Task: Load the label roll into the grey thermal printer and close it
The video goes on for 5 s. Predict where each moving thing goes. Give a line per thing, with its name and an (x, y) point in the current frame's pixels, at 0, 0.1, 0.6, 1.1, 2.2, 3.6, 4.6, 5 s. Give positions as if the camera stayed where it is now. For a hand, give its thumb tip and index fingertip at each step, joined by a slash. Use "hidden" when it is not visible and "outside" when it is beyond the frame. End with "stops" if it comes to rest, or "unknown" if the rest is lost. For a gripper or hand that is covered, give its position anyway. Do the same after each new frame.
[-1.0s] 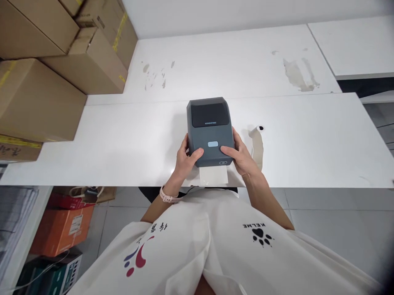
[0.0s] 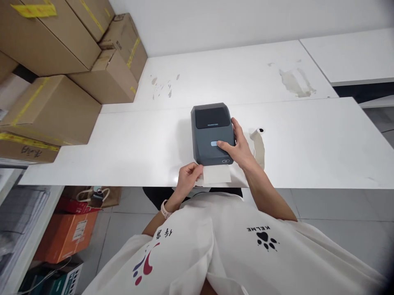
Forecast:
grey thermal printer with hinged lid: (212, 135) (212, 136) (215, 131) (210, 118) stops
large wide white label roll: (209, 132) (209, 132) (209, 132) (209, 132) (243, 110) (238, 113) stops
small narrow white label roll: (260, 131) (260, 131) (260, 131) (260, 131) (260, 131) (206, 130) (207, 133) (208, 133)
left hand: (202, 165)/(199, 175) (192, 160)/(195, 159) (184, 143)/(190, 127) (197, 138)/(194, 123) (196, 139)/(195, 123) (200, 137)/(194, 123) (202, 134)/(196, 121) (204, 133)/(194, 121)
right hand: (218, 142)/(232, 118) (225, 142)/(233, 123) (253, 131)/(241, 110) (214, 75)/(228, 32) (240, 121)/(236, 103) (210, 137)/(204, 134) (209, 160)/(209, 160) (213, 162)/(208, 162)

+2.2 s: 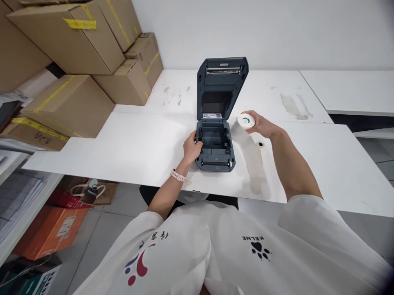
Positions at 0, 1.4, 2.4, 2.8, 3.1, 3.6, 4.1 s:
grey thermal printer with hinged lid: (215, 126) (215, 126) (215, 126) (215, 126) (215, 126) (215, 126) (215, 142)
small narrow white label roll: (260, 145) (209, 137) (211, 140) stops
left hand: (199, 144)/(200, 130) (203, 142)/(200, 129) (206, 140)/(201, 128) (207, 140)/(200, 128) (208, 139)/(200, 127) (213, 160)/(196, 144) (202, 146)/(195, 137)
right hand: (242, 133)/(240, 116) (213, 144)/(208, 140) (210, 165)/(210, 164) (213, 166)/(208, 166) (214, 169)/(209, 169) (260, 54)/(251, 48) (226, 147)/(231, 133)

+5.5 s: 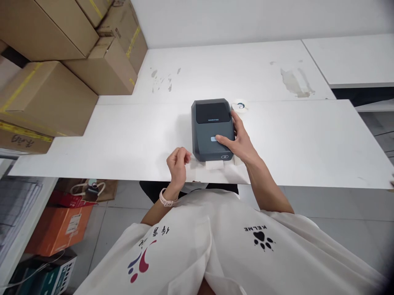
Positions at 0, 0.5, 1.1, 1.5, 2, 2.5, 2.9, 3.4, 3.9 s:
grey thermal printer with hinged lid: (212, 131) (214, 118) (211, 110) stops
large wide white label roll: (240, 108) (240, 108) (240, 108) (240, 108) (240, 108) (243, 105) (211, 119) (208, 125) (209, 125)
small narrow white label roll: (210, 130) (210, 130) (209, 132) (283, 146) (254, 130) stops
left hand: (185, 148)/(191, 158) (197, 130)/(190, 118) (198, 133)/(191, 111) (198, 133)/(192, 112) (198, 132)/(190, 112) (198, 133)/(189, 112) (198, 133)/(190, 112) (198, 133)/(191, 113) (198, 132)/(193, 115)
right hand: (217, 136)/(232, 109) (253, 104)/(251, 80) (208, 133)/(202, 133) (277, 152)/(265, 142) (254, 132)/(252, 116) (238, 115)/(237, 109) (218, 130)/(211, 116) (208, 138)/(202, 128) (208, 156)/(201, 143)

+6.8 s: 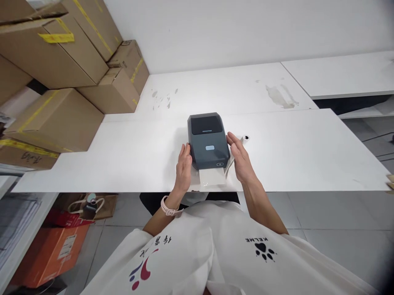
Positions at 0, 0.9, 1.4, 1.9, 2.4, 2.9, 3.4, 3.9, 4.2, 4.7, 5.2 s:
grey thermal printer with hinged lid: (209, 141) (209, 132) (206, 124) stops
large wide white label roll: hidden (205, 135) (203, 135) (222, 126) (233, 114) stops
small narrow white label roll: (246, 138) (246, 138) (246, 138) (246, 138) (246, 138) (246, 140) (203, 138) stops
left hand: (189, 155)/(190, 143) (184, 138)/(185, 126) (192, 143)/(190, 132) (192, 143)/(190, 132) (192, 143)/(190, 132) (193, 143)/(190, 131) (193, 143)/(190, 131) (195, 142)/(190, 130) (198, 140)/(191, 129) stops
right hand: (230, 144)/(228, 132) (232, 131)/(237, 106) (201, 127)/(198, 116) (222, 140)/(212, 115) (231, 121)/(231, 107) (245, 145)/(241, 137) (203, 139)/(196, 136) (211, 161)/(202, 158) (206, 165)/(202, 161) (205, 169)/(201, 161) (207, 171)/(203, 160)

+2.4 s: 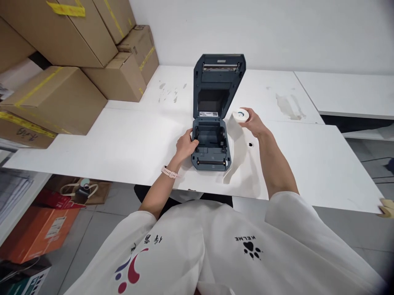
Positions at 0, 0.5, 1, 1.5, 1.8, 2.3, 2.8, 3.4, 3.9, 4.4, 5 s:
grey thermal printer with hinged lid: (211, 124) (211, 124) (211, 124) (211, 124) (211, 124) (211, 124) (211, 124) (211, 124) (211, 124) (211, 124) (213, 139)
small narrow white label roll: (250, 145) (250, 146) (206, 137) (205, 139) (206, 139) stops
left hand: (195, 142)/(194, 130) (195, 142)/(194, 129) (195, 142)/(194, 129) (198, 141)/(194, 128) (201, 140)/(195, 126) (202, 139)/(195, 127) stops
right hand: (236, 125)/(239, 110) (248, 151)/(245, 142) (206, 139)/(200, 134) (213, 163)/(204, 158) (207, 166)/(203, 161) (205, 170)/(202, 161) (207, 172)/(204, 160) (218, 165)/(214, 149) unknown

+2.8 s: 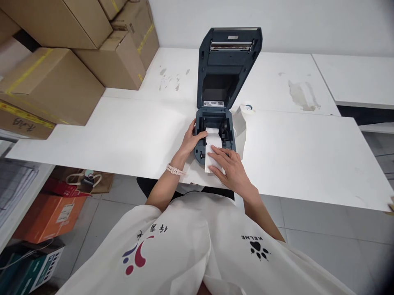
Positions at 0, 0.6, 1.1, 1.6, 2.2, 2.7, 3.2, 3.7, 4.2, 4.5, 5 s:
grey thermal printer with hinged lid: (217, 114) (217, 114) (217, 114) (217, 114) (218, 132) (214, 134) (214, 135) (217, 134) (216, 116) stops
small narrow white label roll: (212, 131) (213, 132) (213, 132) (213, 132) (213, 132) (213, 132) (213, 132) (213, 132) (213, 132) (212, 131) (276, 146)
right hand: (210, 166)/(207, 154) (224, 162)/(220, 144) unknown

